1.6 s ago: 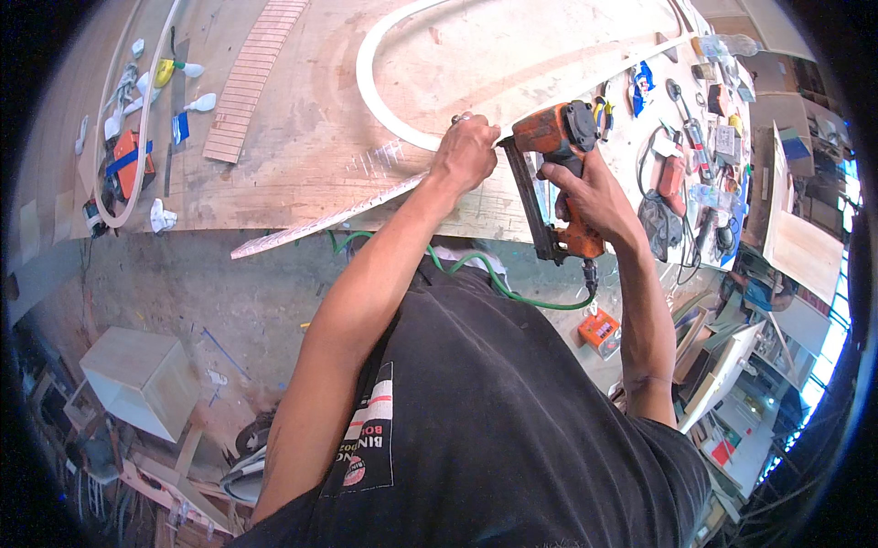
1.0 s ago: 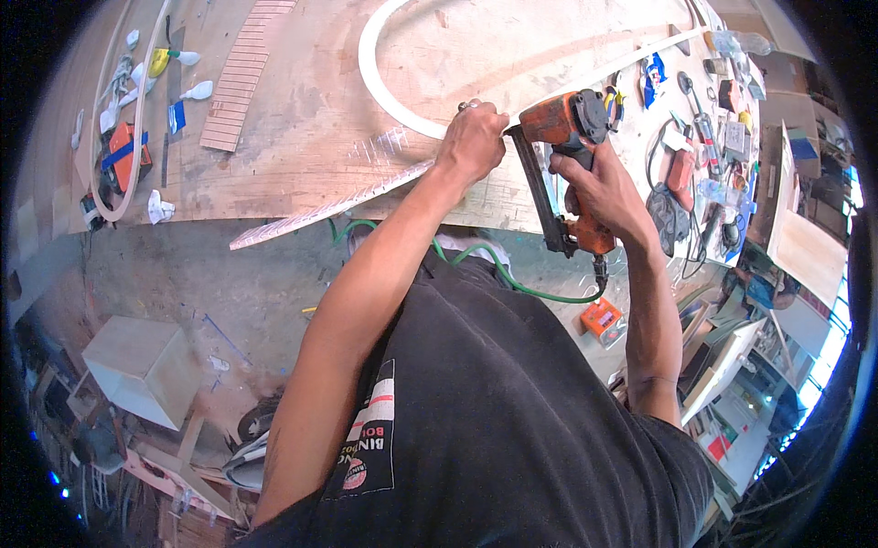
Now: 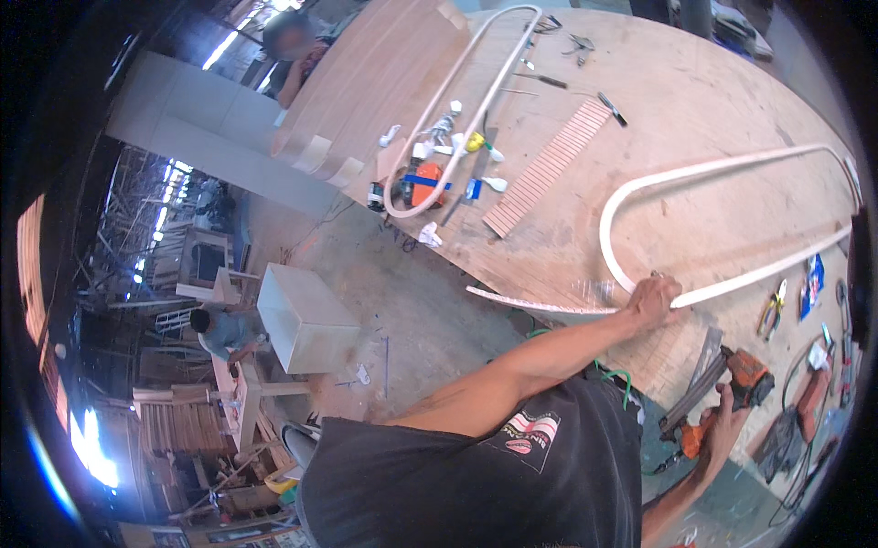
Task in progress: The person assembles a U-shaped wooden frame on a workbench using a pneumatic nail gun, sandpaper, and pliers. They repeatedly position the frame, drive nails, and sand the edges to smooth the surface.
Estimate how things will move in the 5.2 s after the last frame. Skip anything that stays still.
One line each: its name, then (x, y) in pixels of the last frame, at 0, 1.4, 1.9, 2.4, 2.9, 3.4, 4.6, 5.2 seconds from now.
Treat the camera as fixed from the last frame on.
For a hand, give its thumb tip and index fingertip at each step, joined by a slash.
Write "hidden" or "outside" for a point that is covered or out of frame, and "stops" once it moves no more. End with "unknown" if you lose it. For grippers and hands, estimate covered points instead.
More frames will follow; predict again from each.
orange pneumatic nail gun: (719, 393) (717, 392) (718, 399) (714, 366) (701, 341) (699, 337) (697, 339) (700, 345)
oval wooden frame with trailing strip: (734, 222) (711, 227) (697, 238) (700, 233) (704, 239) (701, 238) stops
left hand: (676, 310)/(670, 299) (647, 316)/(649, 297) (648, 310)/(652, 293) (664, 315)/(650, 302) (669, 322)/(659, 311) (669, 323)/(660, 314) (661, 318)/(657, 313) (662, 319)/(658, 313)
right hand: (729, 383)/(733, 382) (722, 382)/(728, 378) (718, 390)/(732, 383) (707, 362)/(727, 349) (694, 339)/(710, 326) (693, 336)/(708, 322) (689, 339)/(706, 324) (691, 343)/(710, 327)

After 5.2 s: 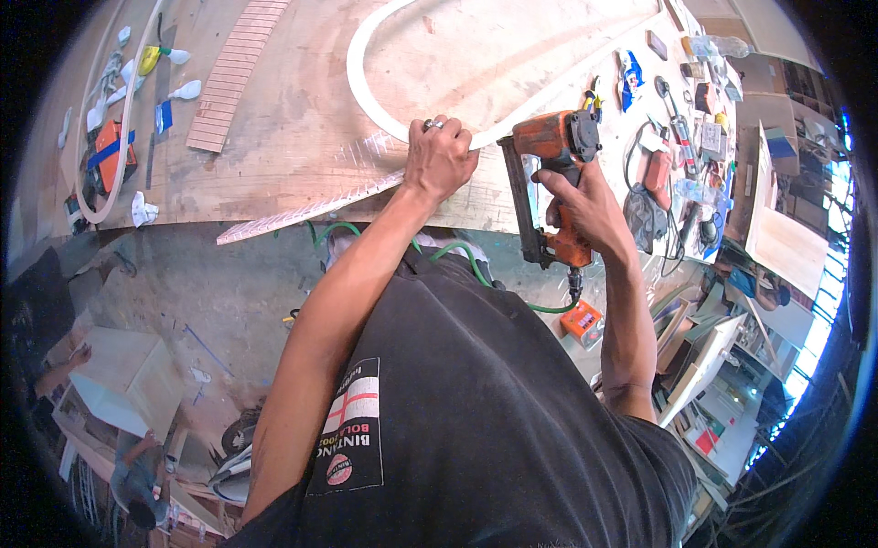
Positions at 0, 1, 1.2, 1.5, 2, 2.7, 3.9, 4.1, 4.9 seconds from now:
orange pneumatic nail gun: (553, 174) (541, 171) (540, 170) (541, 171) (537, 172) (539, 177) (543, 178) (537, 179) (533, 180)
oval wooden frame with trailing strip: (497, 52) (487, 53) (490, 53) (492, 53) (487, 51) (481, 52) (475, 50) (474, 50) (470, 56)
right hand: (545, 176)/(553, 150) (534, 178)/(543, 153) (534, 176)/(541, 154) (535, 176)/(542, 149) (532, 179)/(539, 152) (533, 184)/(541, 157) (536, 183)/(548, 152) (529, 186)/(539, 154) (526, 188)/(535, 161)

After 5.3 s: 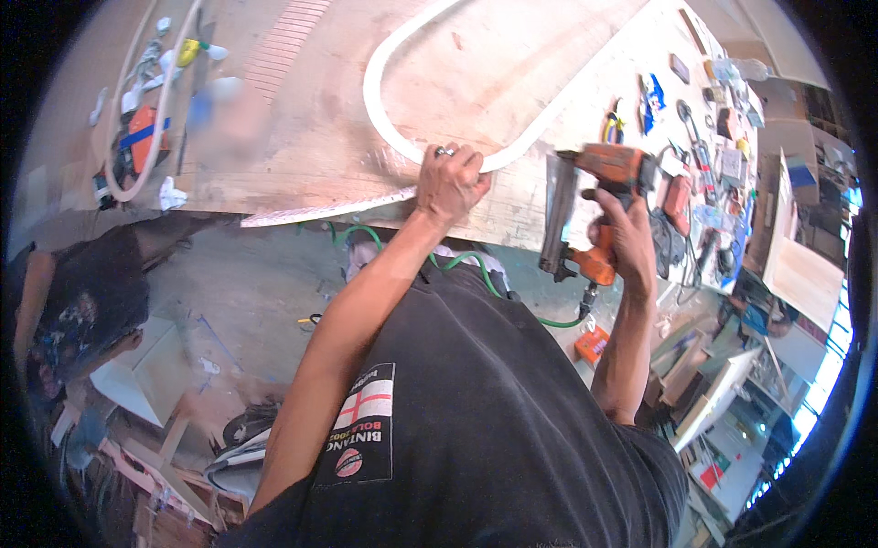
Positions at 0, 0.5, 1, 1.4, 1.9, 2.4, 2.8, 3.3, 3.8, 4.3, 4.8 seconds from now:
orange pneumatic nail gun: (597, 205) (608, 204) (621, 238) (655, 410) stops
oval wooden frame with trailing strip: (505, 62) (535, 35) stops
left hand: (490, 177)/(482, 167) (480, 176)/(473, 161) (495, 165)/(478, 149) (500, 163)/(489, 145) (491, 167)/(494, 147) (506, 163)/(497, 150) (503, 163)/(502, 148) (495, 165)/(501, 147) (495, 170)/(501, 147) (504, 164)/(500, 148) (516, 159)/(502, 140)
right hand: (602, 201)/(606, 185) (634, 192)/(625, 181) unknown

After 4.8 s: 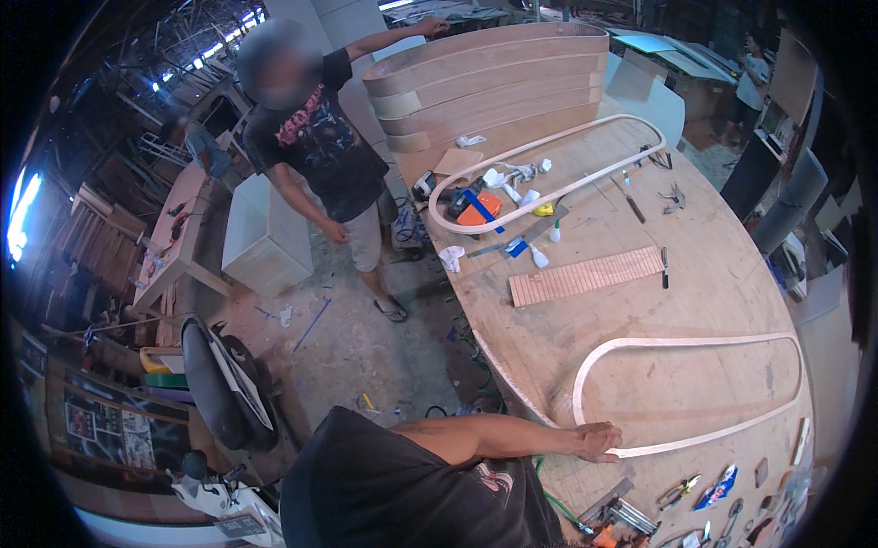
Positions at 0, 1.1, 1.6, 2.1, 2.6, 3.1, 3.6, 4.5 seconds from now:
left hand: (608, 462)/(613, 446) (622, 437)/(629, 429) (621, 439)/(625, 433) (624, 437)/(623, 435) (622, 437)/(618, 433) (618, 441)/(614, 437) (624, 432)/(619, 427) (622, 424)/(612, 422)

